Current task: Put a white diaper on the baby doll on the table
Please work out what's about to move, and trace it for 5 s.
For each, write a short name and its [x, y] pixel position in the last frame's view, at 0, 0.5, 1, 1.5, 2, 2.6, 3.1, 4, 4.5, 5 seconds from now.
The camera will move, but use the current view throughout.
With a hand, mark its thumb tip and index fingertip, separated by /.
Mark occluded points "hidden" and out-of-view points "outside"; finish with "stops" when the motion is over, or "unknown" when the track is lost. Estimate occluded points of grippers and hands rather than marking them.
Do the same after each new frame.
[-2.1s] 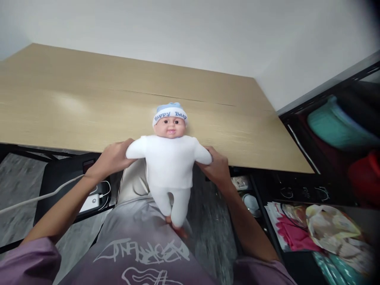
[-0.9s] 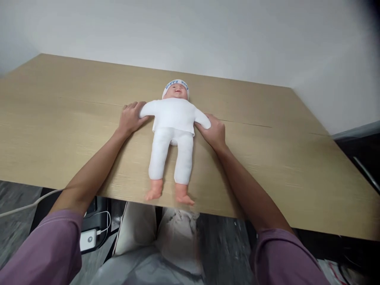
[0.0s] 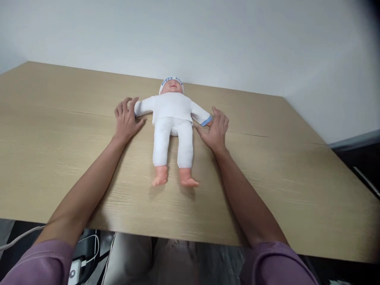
baby doll in white clothes: [173, 116] [172, 118] [172, 118] [172, 118] [172, 118] [172, 118] [174, 117] [169, 106] [172, 106] [170, 115]
white diaper: [178, 260] [178, 260] outside outside [170, 258] [167, 228] [169, 228] [167, 156] stops
right hand: [196, 125]/[212, 109] [215, 265]/[217, 259] outside/[193, 270] outside/[192, 283] [192, 271]/[205, 245] [157, 220]/[158, 195] [156, 220]/[157, 193] [158, 128]/[161, 125] [184, 141]/[187, 132] [195, 163]/[181, 157]

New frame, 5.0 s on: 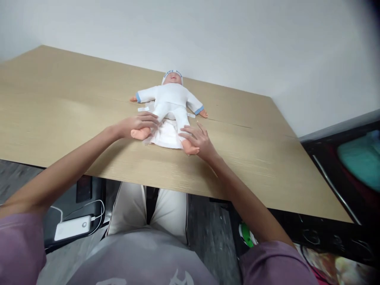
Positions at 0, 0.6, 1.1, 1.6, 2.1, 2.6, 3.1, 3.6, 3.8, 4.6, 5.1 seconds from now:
white diaper: [168, 132] [168, 133] [173, 113] [172, 110] [169, 121] [171, 124] [169, 123] [169, 122] [167, 120] [164, 123] [165, 124]
left hand: [152, 138]/[159, 133] [155, 145]/[158, 139] [164, 102]/[161, 104] [167, 92]/[165, 99] [164, 91]/[162, 91] [187, 125]/[186, 114] [183, 125]/[185, 109] [172, 109]/[171, 101] [157, 109]/[155, 107] [147, 110]/[137, 115] [161, 100]/[157, 104]
right hand: [188, 140]/[177, 135] [180, 148]/[177, 137] [185, 108]/[184, 112] [181, 96]/[179, 102] [192, 118]/[193, 118] [193, 126]/[198, 134] [181, 109]/[184, 116] [183, 122]/[179, 110] [181, 111]/[177, 101] [157, 113]/[157, 100] [162, 107]/[161, 92]

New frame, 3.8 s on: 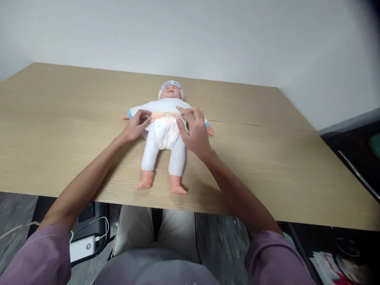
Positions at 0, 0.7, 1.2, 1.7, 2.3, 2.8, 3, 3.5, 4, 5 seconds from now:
left hand: [153, 119]/[151, 116] [142, 120]/[131, 127] [156, 109]/[152, 113] [150, 107]/[147, 113] [164, 148]/[156, 145] [163, 144]/[160, 143] [162, 145]/[159, 143] [163, 144]/[152, 133] [164, 140]/[162, 138] [140, 129]/[134, 121]
right hand: [178, 120]/[174, 108] [153, 123]/[152, 109] [159, 116]/[156, 99] [171, 113]/[161, 104] [171, 152]/[173, 149] [169, 148]/[169, 146] [167, 149]/[170, 146] [172, 144]/[181, 141] [170, 144]/[174, 148] [184, 153]/[186, 142]

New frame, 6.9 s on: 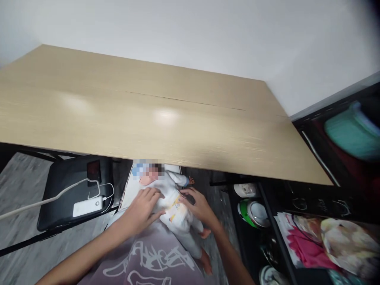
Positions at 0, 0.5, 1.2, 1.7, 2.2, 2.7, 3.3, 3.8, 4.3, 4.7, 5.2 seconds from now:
baby doll in white clothes: [166, 198] [167, 201] [164, 200] [160, 197] [157, 199] [155, 202] [157, 200] [156, 200] [156, 201] [155, 202] [148, 212]
white diaper: [178, 211] [181, 212] [194, 228] [190, 211] [186, 197] [173, 179] hidden hidden [177, 190] stops
left hand: [164, 212]/[163, 202] [174, 210]/[174, 210] [187, 218]/[189, 205] [192, 211]/[193, 199] [176, 220]/[183, 208] [179, 227]/[182, 215] [180, 227]/[180, 212] [178, 228]/[179, 212] [178, 229]/[179, 213] [180, 230]/[183, 214] [129, 219]/[123, 212]
right hand: [181, 196]/[179, 194] [181, 188]/[178, 184] [189, 223]/[194, 232] unknown

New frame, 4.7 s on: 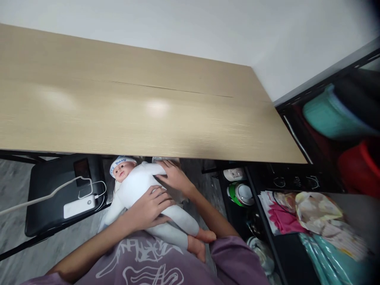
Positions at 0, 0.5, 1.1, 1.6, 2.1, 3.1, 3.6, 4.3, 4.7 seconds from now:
baby doll in white clothes: [147, 196] [140, 207] [159, 163] [156, 137] [155, 102] [155, 79] stops
white diaper: [171, 187] [171, 187] [171, 187] [171, 187] [171, 187] [171, 187] [171, 187] [178, 209] [161, 164]
left hand: [173, 220]/[175, 205] [122, 215]/[116, 210] [127, 158]/[121, 142] [129, 127]/[122, 121] [133, 96]/[126, 92] [134, 86]/[123, 70] [150, 183]/[148, 181] [170, 206]/[168, 185] [155, 174]/[151, 164]
right hand: [158, 174]/[155, 162] [146, 178]/[142, 170] [184, 148]/[185, 140] [180, 130]/[184, 123] [176, 98]/[178, 94] [175, 88]/[180, 77] [176, 174]/[175, 172] [180, 201]/[179, 187] [161, 173]/[165, 162]

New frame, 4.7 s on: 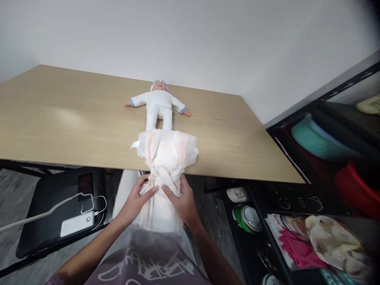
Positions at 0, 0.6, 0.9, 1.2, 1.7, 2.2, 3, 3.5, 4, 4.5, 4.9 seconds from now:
baby doll in white clothes: [159, 105] [159, 105] [159, 105] [159, 105] [160, 102] [159, 96] [160, 100] [160, 105] [159, 101] stops
white diaper: [164, 176] [160, 182] [158, 174] [158, 171] [158, 169] [162, 140] [160, 129] [160, 129] [159, 128] [161, 106] [158, 113]
left hand: [158, 186]/[155, 177] [156, 191]/[154, 186] [142, 169]/[146, 166] [151, 137]/[168, 129] [169, 132]/[175, 130] [176, 100]/[178, 93] [173, 120]/[176, 113] [137, 136]/[150, 132] [149, 138]/[152, 135] unknown
right hand: [163, 186]/[167, 176] [155, 168]/[159, 152] [148, 164]/[152, 150] [148, 164]/[152, 151] [150, 160]/[153, 146] [151, 125]/[154, 117] [171, 121]/[176, 107] [178, 137]/[171, 134] [168, 142]/[166, 135] [169, 94]/[170, 101] unknown

